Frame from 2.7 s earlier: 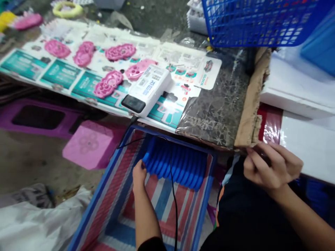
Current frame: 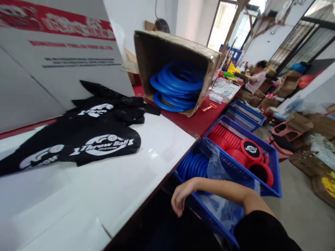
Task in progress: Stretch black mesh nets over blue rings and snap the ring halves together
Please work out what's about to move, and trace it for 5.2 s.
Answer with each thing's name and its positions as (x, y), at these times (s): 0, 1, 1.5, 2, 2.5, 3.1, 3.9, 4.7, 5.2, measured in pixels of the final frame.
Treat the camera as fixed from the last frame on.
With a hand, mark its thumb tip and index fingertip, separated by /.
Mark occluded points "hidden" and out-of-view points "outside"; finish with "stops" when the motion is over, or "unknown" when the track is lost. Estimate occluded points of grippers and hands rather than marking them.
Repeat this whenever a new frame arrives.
blue plastic ring: hidden hidden hidden (183, 101) (133, 186) (131, 207) (116, 201) (113, 203) (113, 203)
black mesh net with white logo: (107, 143) (107, 143) (107, 143) (107, 143) (107, 143) (128, 121) (106, 167) (102, 183) (98, 198)
right hand: (163, 197)/(172, 196) (184, 161)/(186, 168) unknown

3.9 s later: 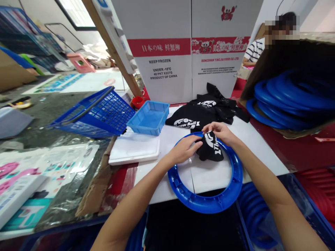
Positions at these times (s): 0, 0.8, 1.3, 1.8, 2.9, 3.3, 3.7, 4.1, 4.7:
blue plastic ring: (205, 172) (205, 173) (205, 173) (205, 173) (207, 164) (202, 169) (201, 171) (204, 175) (204, 175)
black mesh net with white logo: (210, 146) (203, 154) (210, 166) (199, 152) (201, 157) (195, 157) (211, 188) (198, 170) (197, 167)
left hand: (202, 143)/(203, 142) (199, 142)/(198, 141) (204, 158)/(200, 162) (198, 137)/(194, 140) (192, 129)/(191, 132) (194, 132)/(190, 136) (209, 175)/(195, 171) (195, 141)/(191, 146) (184, 145)/(186, 142)
right hand: (208, 132)/(210, 133) (205, 144)/(200, 142) (230, 160)/(223, 160) (212, 136)/(212, 135) (216, 133)/(213, 131) (230, 141)/(237, 148) (211, 136)/(213, 138) (220, 143)/(231, 145) (205, 149)/(206, 149)

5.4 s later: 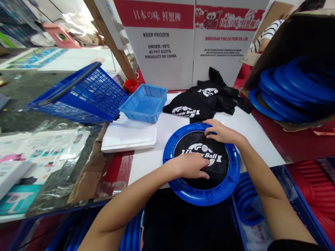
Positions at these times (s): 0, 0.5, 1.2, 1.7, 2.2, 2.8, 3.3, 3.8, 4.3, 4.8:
black mesh net with white logo: (202, 158) (201, 158) (198, 159) (197, 159) (197, 158) (196, 156) stops
left hand: (208, 178)/(202, 172) (200, 154)/(198, 142) (192, 157)/(196, 140) (192, 136)/(195, 135) (196, 135)/(196, 136) (192, 128)/(195, 130) (191, 129)/(195, 130) (190, 129)/(194, 128) stops
right hand: (206, 137)/(204, 138) (207, 132)/(202, 135) (209, 137)/(201, 133) (200, 136)/(197, 136) (201, 133)/(201, 136) (200, 130)/(196, 131) stops

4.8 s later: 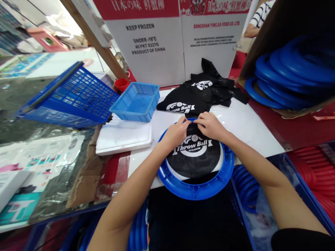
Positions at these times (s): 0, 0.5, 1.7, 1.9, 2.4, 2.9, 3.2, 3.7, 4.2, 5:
blue plastic ring: (196, 159) (196, 159) (195, 155) (198, 154) (192, 155) (190, 154) (190, 152) (189, 151) (190, 151) (196, 159)
left hand: (185, 126)/(190, 123) (184, 127)/(189, 124) (198, 171)/(200, 172) (199, 165)/(201, 168) (201, 169)/(204, 163) (192, 180)/(197, 183) (192, 182)/(198, 186) (191, 183)/(198, 187) (191, 184)/(198, 188) (184, 160)/(184, 145)
right hand: (198, 123)/(192, 124) (198, 123)/(192, 124) (196, 116)/(194, 117) (203, 119)/(199, 117) (206, 164)/(201, 165) (208, 176)/(201, 183) (208, 179)/(201, 188) (210, 178)/(203, 185) (211, 177)/(203, 186) (207, 193)/(202, 198)

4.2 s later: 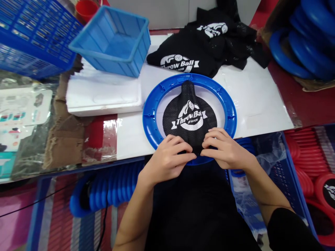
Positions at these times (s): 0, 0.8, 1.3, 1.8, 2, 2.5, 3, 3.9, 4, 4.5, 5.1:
blue plastic ring: (189, 119) (196, 129) (201, 137) (201, 142) (202, 142) (200, 140) (200, 140) (199, 140) (199, 140) (198, 137) (211, 131)
black mesh net with white logo: (189, 118) (194, 123) (196, 127) (196, 128) (195, 127) (195, 126) (195, 127) (194, 128) (194, 128) (193, 125) (207, 127)
left hand: (189, 153)/(196, 157) (181, 129)/(183, 113) (181, 99)/(190, 104) (192, 103)/(193, 102) (193, 101)/(188, 101) (187, 98)/(188, 97) (184, 96)/(186, 97) (179, 97)/(185, 99) (179, 98)/(185, 100) (183, 94)/(189, 82) (176, 113)/(178, 102)
right hand: (211, 148)/(201, 155) (206, 162)/(199, 166) (193, 105)/(190, 103) (196, 95)/(194, 100) (195, 95)/(194, 99) (196, 93)/(189, 99) (196, 94)/(188, 99) (196, 95)/(187, 101) (195, 95)/(187, 101) (207, 82)/(200, 82) (226, 97)/(225, 87)

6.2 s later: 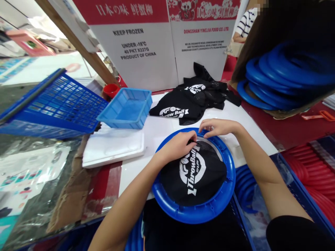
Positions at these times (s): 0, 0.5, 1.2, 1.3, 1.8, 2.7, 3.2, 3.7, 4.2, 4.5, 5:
blue plastic ring: (194, 176) (190, 173) (190, 172) (190, 172) (191, 172) (196, 163) stops
black mesh net with white logo: (192, 172) (188, 169) (189, 167) (189, 167) (190, 166) (195, 158) stops
left hand: (193, 143)/(195, 143) (187, 135)/(189, 136) (185, 130)/(188, 132) (184, 130)/(188, 131) (184, 130)/(188, 132) (183, 136)/(183, 135) (174, 138)/(174, 139) (172, 136)/(173, 137) (169, 137)/(173, 133) (168, 138)/(173, 134) (167, 139)/(173, 135)
right hand: (202, 138)/(198, 134) (191, 132)/(192, 135) (189, 130)/(191, 132) (189, 129)/(191, 132) (189, 130)/(190, 131) (199, 126)/(200, 127) (191, 131)/(190, 132) (192, 127)/(193, 128) (191, 128)/(191, 129) stops

